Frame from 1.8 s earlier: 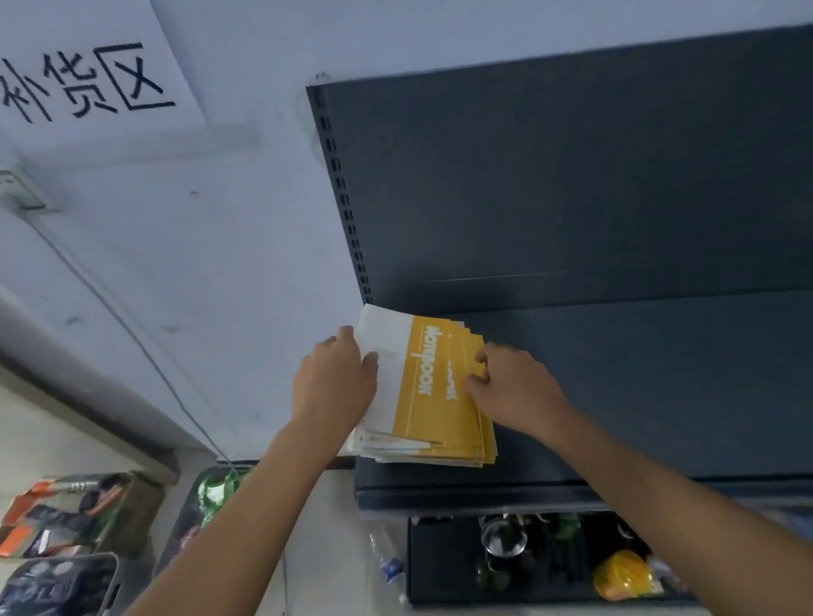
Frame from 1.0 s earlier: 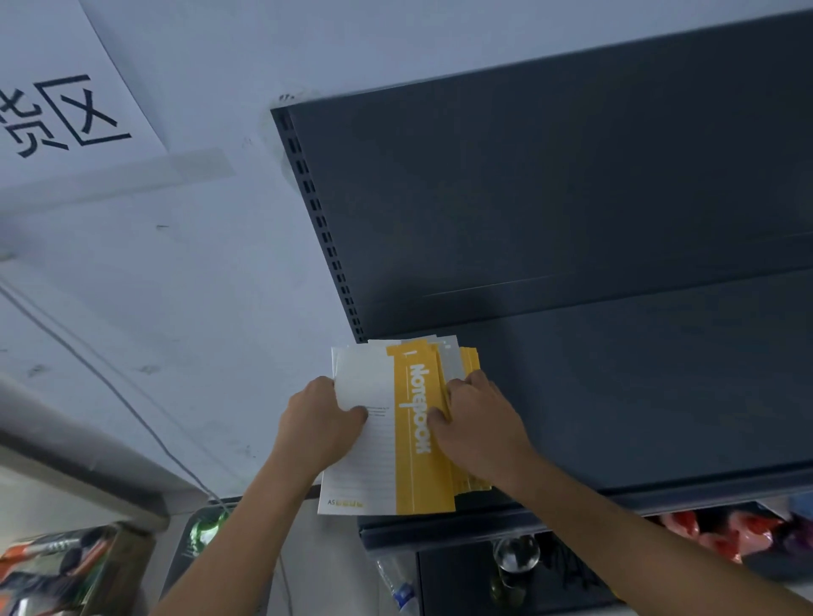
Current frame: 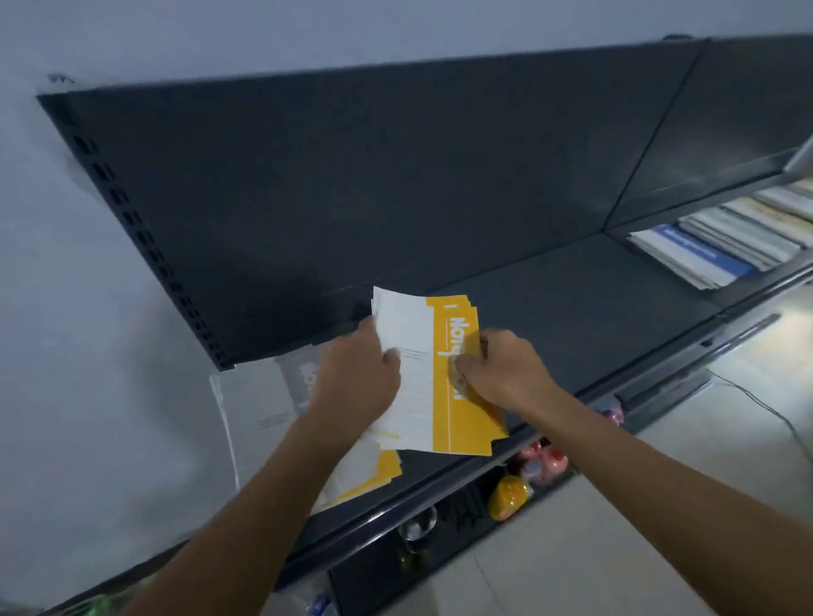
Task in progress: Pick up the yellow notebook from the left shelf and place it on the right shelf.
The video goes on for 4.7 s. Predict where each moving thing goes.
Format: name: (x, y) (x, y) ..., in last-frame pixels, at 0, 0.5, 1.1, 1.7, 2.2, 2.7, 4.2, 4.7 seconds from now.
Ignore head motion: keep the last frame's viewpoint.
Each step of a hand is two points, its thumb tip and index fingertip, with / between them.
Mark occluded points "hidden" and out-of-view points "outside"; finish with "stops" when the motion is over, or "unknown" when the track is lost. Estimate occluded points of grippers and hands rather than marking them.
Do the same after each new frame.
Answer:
yellow and white notebooks: (432, 373) (625, 342) outside outside outside outside (812, 211) (811, 210)
left hand: (391, 340)/(377, 325) (587, 306)/(571, 297) outside/(793, 282) outside outside outside (780, 209)/(767, 205) (799, 197)/(788, 199)
right hand: (462, 356)/(470, 362) (657, 335)/(664, 344) outside outside outside outside (792, 206)/(796, 200) (808, 193)/(790, 189)

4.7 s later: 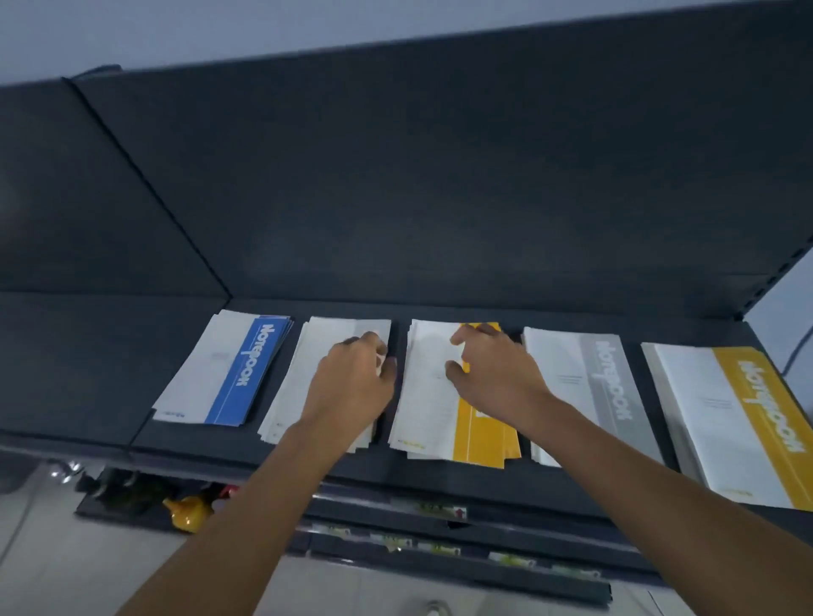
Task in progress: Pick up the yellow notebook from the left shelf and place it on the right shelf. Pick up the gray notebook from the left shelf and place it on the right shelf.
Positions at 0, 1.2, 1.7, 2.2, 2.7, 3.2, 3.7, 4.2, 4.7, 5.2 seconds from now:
left hand: (389, 355)/(384, 350) outside outside outside outside outside outside outside outside outside
right hand: (451, 357)/(455, 337) outside outside outside outside outside outside outside outside outside

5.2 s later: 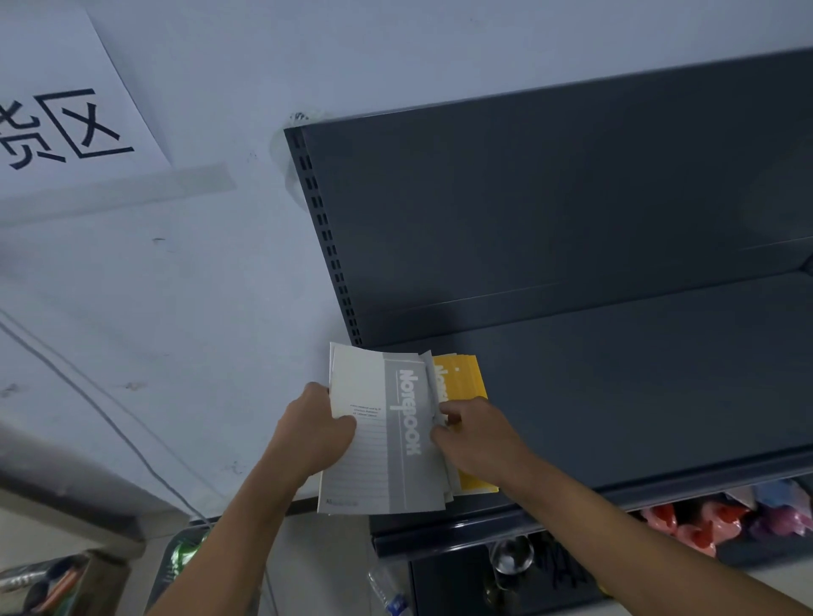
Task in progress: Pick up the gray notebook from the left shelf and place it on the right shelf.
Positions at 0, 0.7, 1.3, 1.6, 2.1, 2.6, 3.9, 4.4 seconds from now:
gray and white notebooks: (386, 429) (473, 408) outside outside outside outside outside outside
left hand: (348, 412)/(337, 400) (434, 373)/(427, 366) (808, 388)/(779, 371) outside outside outside outside outside
right hand: (439, 424)/(450, 435) (508, 400)/(516, 408) outside outside outside outside outside outside

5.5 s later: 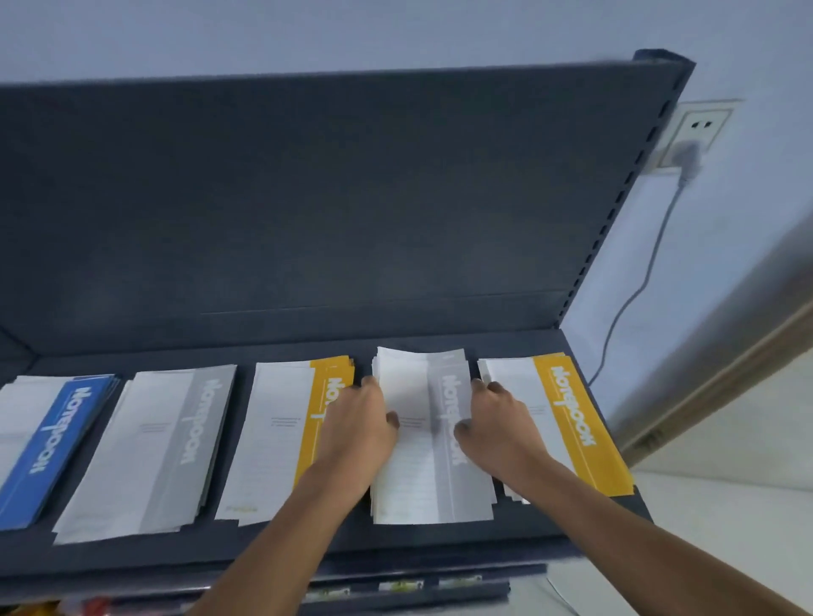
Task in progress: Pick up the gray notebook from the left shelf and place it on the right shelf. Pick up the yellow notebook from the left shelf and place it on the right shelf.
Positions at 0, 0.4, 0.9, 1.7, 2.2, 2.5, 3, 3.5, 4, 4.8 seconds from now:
left hand: (391, 406)/(375, 400) (392, 415)/(368, 406) (294, 414)/(282, 411) outside outside outside outside outside outside outside
right hand: (469, 419)/(471, 408) (467, 422)/(474, 415) (348, 408)/(346, 388) outside outside outside outside outside outside outside

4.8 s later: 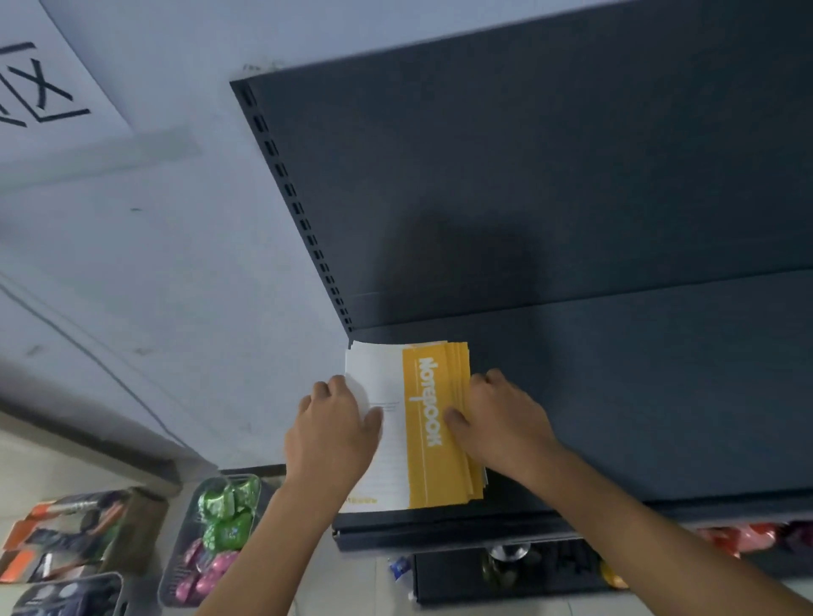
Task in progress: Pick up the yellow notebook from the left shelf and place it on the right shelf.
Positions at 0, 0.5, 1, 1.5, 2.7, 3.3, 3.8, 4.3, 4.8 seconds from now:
yellow and white notebooks: (406, 424) (391, 430) (385, 429) (384, 427) outside outside outside outside outside
left hand: (377, 400)/(343, 383) (358, 403)/(330, 373) (355, 401)/(334, 383) (328, 387)/(332, 354) outside outside outside outside outside
right hand: (444, 399)/(466, 397) (428, 410)/(443, 388) (412, 420)/(418, 376) (408, 409)/(423, 381) outside outside outside unknown

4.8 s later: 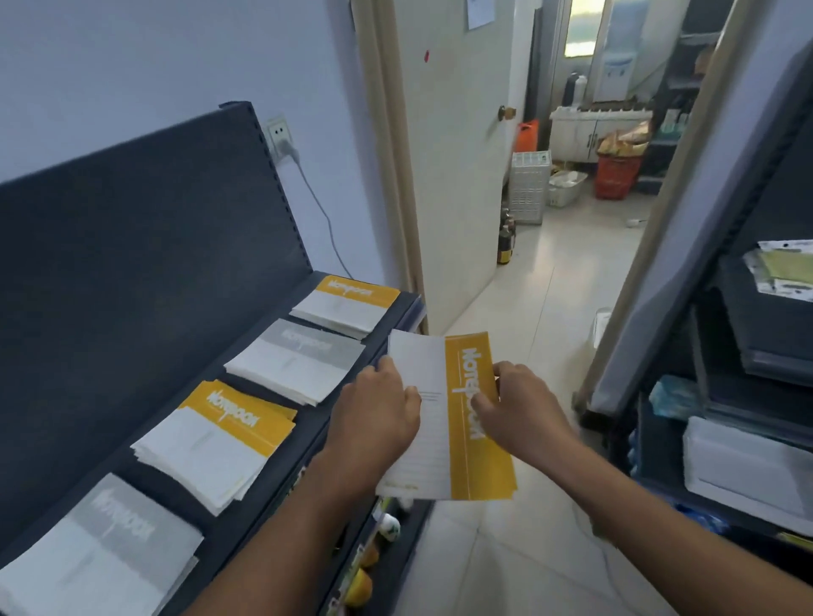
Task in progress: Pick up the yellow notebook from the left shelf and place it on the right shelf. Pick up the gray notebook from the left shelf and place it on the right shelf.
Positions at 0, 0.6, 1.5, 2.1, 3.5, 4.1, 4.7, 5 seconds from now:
yellow and white notebooks: (445, 415) (438, 310) (355, 293) (354, 292) hidden hidden hidden hidden
left hand: (410, 375)/(394, 368) (410, 281)/(397, 280) (326, 296)/(314, 298) (305, 306)/(286, 310) unknown
right hand: (475, 387)/(483, 384) (458, 287)/(460, 286) (354, 271)/(350, 270) (324, 289)/(314, 287) unknown

